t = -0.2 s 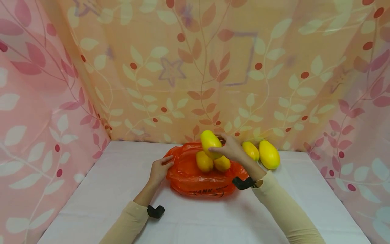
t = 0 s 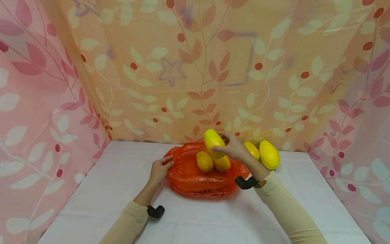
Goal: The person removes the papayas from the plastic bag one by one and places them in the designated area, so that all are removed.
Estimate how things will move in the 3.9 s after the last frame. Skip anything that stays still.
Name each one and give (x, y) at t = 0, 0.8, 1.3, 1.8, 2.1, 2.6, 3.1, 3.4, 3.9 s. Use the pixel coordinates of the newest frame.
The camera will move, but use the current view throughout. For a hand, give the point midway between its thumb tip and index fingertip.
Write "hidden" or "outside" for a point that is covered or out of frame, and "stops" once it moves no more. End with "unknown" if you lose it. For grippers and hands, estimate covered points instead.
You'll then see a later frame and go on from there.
yellow papaya: (215, 144) (221, 142) (227, 141) (234, 142) (242, 141) (251, 135) (261, 135) (266, 138) (274, 140)
right hand: (213, 140) (221, 139) (227, 138) (234, 139) (241, 138) (252, 132) (261, 132) (267, 133) (273, 136)

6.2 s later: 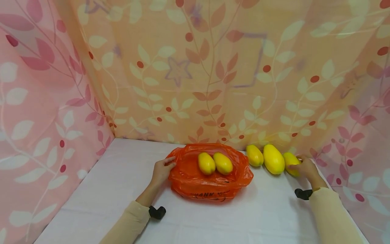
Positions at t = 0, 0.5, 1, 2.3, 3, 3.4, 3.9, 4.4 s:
right hand: (294, 163) (297, 159) (299, 154) (271, 134) (252, 135) (239, 137) (225, 142) (215, 146)

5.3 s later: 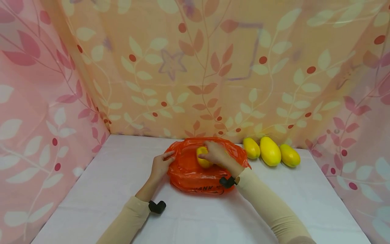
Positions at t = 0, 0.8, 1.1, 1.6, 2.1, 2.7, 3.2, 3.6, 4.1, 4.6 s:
yellow papaya: (204, 157) (197, 161) (197, 162) (196, 162) (197, 159) (203, 152) (210, 148) (219, 145) (233, 144) (247, 144)
right hand: (200, 150) (193, 159) (194, 159) (194, 160) (195, 156) (202, 149) (209, 145) (219, 142) (233, 141) (249, 139)

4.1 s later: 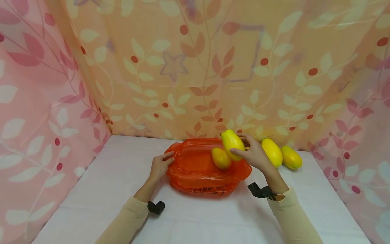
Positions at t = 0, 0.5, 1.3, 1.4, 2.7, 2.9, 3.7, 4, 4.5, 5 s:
yellow papaya: (233, 145) (247, 145) (260, 155) (260, 157) (261, 171) stops
right hand: (233, 142) (250, 141) (262, 152) (262, 154) (261, 169) (261, 170) (262, 170) (262, 171) (266, 171) (266, 171)

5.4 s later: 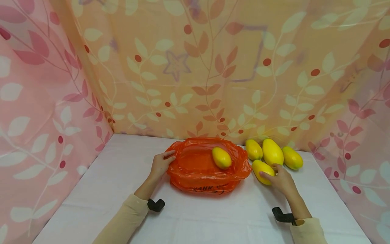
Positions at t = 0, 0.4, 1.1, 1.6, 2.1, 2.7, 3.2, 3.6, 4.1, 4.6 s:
right hand: (268, 170) (270, 168) (264, 160) (255, 152) (244, 145) (230, 143) (221, 147) (219, 152) (217, 156) (216, 159)

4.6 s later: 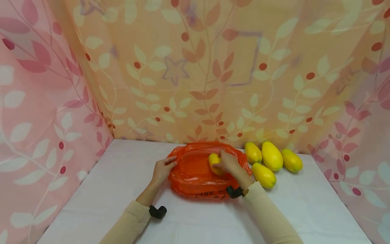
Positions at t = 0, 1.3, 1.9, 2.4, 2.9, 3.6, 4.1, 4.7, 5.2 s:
yellow papaya: (217, 164) (217, 164) (217, 164) (216, 164) (216, 165) (215, 161) (217, 159) (222, 155) (236, 149)
right hand: (215, 162) (214, 162) (215, 161) (215, 161) (214, 163) (212, 159) (215, 157) (220, 152) (235, 147)

